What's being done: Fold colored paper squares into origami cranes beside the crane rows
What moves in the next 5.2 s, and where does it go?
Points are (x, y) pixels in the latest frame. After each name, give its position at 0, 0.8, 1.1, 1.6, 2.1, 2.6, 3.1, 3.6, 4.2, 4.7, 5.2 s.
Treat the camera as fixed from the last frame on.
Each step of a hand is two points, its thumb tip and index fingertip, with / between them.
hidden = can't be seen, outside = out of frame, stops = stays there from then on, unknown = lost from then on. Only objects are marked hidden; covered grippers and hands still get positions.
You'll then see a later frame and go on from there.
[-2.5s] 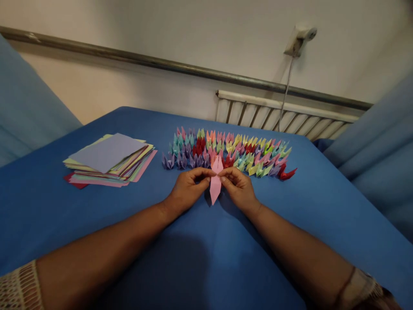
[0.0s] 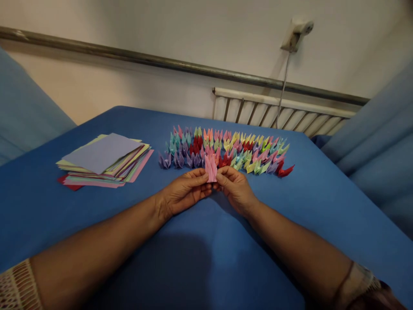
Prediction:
left hand: (212, 178)/(213, 173) (216, 177)/(214, 175) (219, 182)/(211, 177) (216, 180)/(212, 173) (214, 179)/(208, 177) (214, 176)/(209, 178) (215, 177)/(209, 179) (214, 176)/(206, 177) (217, 177)/(213, 178) stops
right hand: (216, 176)/(217, 178) (218, 175)/(218, 176) (218, 176)/(217, 178) (216, 177)/(216, 178) (212, 178)/(214, 180) (211, 177)/(216, 177) (210, 179)/(213, 182) (209, 180)/(214, 186) (217, 176)/(217, 173) (219, 174)/(219, 178) (223, 175)/(221, 172)

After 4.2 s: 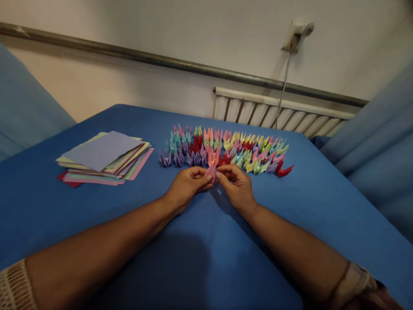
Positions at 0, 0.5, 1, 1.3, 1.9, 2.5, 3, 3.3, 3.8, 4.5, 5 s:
pink origami crane: (211, 173) (212, 176) (213, 173) (213, 174) (212, 174) (214, 178) (214, 184) (211, 177) stops
left hand: (217, 176)/(213, 177) (218, 176)/(213, 180) (215, 175)/(213, 177) (214, 178)/(214, 177) (212, 177)/(213, 176) (215, 180)/(215, 181) (218, 187)/(216, 191) (216, 178)/(212, 180) (216, 177)/(213, 177) (217, 177)/(214, 181) (218, 176)/(216, 181)
right hand: (217, 175)/(217, 172) (219, 173)/(219, 177) (222, 173)/(221, 171) (221, 176)/(218, 175) (220, 175)/(214, 178) (215, 177)/(216, 175) (215, 178)/(215, 180) (221, 171)/(219, 172) (218, 176)/(218, 170) (218, 177)/(215, 171) (220, 179)/(216, 177)

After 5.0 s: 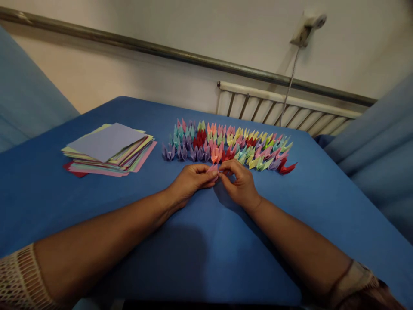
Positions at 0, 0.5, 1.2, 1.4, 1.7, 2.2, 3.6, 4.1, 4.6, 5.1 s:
right hand: (223, 174)/(219, 171) (223, 173)/(219, 175) (221, 174)/(218, 173) (221, 173)/(219, 175) (220, 172)/(219, 174) (220, 172)/(218, 175) (218, 175)/(215, 177) (216, 175)/(215, 176) stops

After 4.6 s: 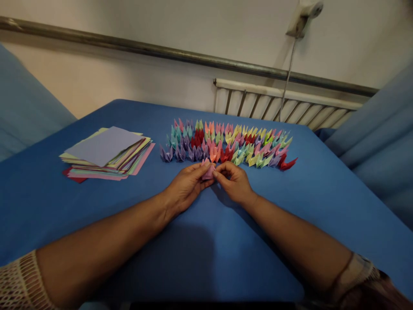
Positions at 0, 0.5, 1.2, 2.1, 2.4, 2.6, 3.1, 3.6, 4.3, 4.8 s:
pink origami crane: (208, 170) (208, 167) (213, 166) (213, 165) (215, 164) (214, 164) (216, 167) (223, 180) stops
left hand: (213, 165)/(213, 168) (215, 169)/(212, 170) (213, 166)/(212, 168) (219, 174)/(216, 167) (218, 173)/(217, 167) (218, 174)/(217, 168) (219, 177)/(220, 164) (223, 185)/(226, 176) (213, 177)/(214, 179) (211, 180)/(212, 182)
right hand: (214, 173)/(215, 176) (212, 174)/(215, 176) (217, 167)/(219, 169) (217, 171)/(218, 170) (216, 171)/(223, 164) (216, 172)/(221, 167) (219, 172)/(218, 171) (226, 184)/(224, 184) (233, 182)/(232, 184) (231, 183)/(230, 182)

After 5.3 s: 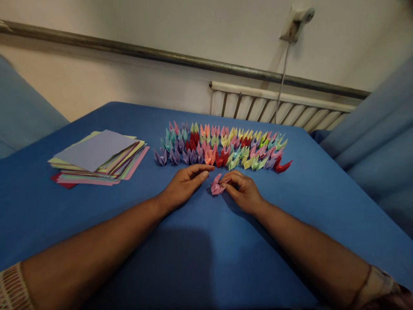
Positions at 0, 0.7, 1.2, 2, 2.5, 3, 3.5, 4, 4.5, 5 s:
pink origami crane: (217, 187) (212, 197) (211, 196) (218, 188) (216, 190) (213, 198) (213, 198) stops
left hand: (211, 175)/(216, 172) (214, 184)/(213, 187) (214, 183)/(212, 187) (214, 186)/(214, 188) (213, 187)/(214, 191) (213, 189)/(219, 184) (212, 194)/(214, 190) (213, 193)/(217, 188) (213, 191)/(213, 192) (214, 188)/(211, 193)
right hand: (223, 185)/(220, 188) (218, 192)/(217, 195) (217, 195)/(216, 193) (224, 187)/(224, 192) (221, 189)/(224, 192) (217, 195)/(218, 198) (217, 197)/(217, 200) stops

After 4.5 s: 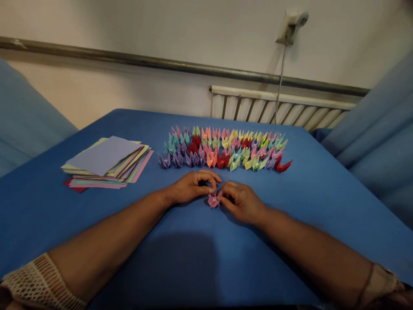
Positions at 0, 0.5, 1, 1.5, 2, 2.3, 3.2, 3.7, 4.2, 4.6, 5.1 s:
pink origami crane: (214, 201) (214, 201) (215, 197) (214, 197) (236, 184) (307, 142) (282, 149) (283, 152) stops
lavender paper square: (103, 156) (103, 156) (103, 156) (103, 156) (103, 156) (103, 156) (103, 156) (103, 156) (103, 156) (112, 151) (108, 149)
left hand: (216, 191)/(215, 193) (217, 189)/(214, 193) (215, 182)/(219, 179) (215, 184)/(218, 182) (213, 181)/(217, 180) (211, 179)/(215, 180) (212, 179)/(215, 181) (211, 179)/(214, 181) (205, 175)/(210, 175) (125, 153)/(109, 149) unknown
right hand: (218, 199)/(219, 201) (218, 198)/(219, 200) (221, 198)/(221, 193) (221, 195)/(222, 196) (245, 183)/(243, 185) (311, 143)/(311, 144) (286, 148)/(284, 149) (288, 146)/(287, 145) (263, 171)/(265, 163) (212, 206)/(206, 203) (213, 207)/(207, 209)

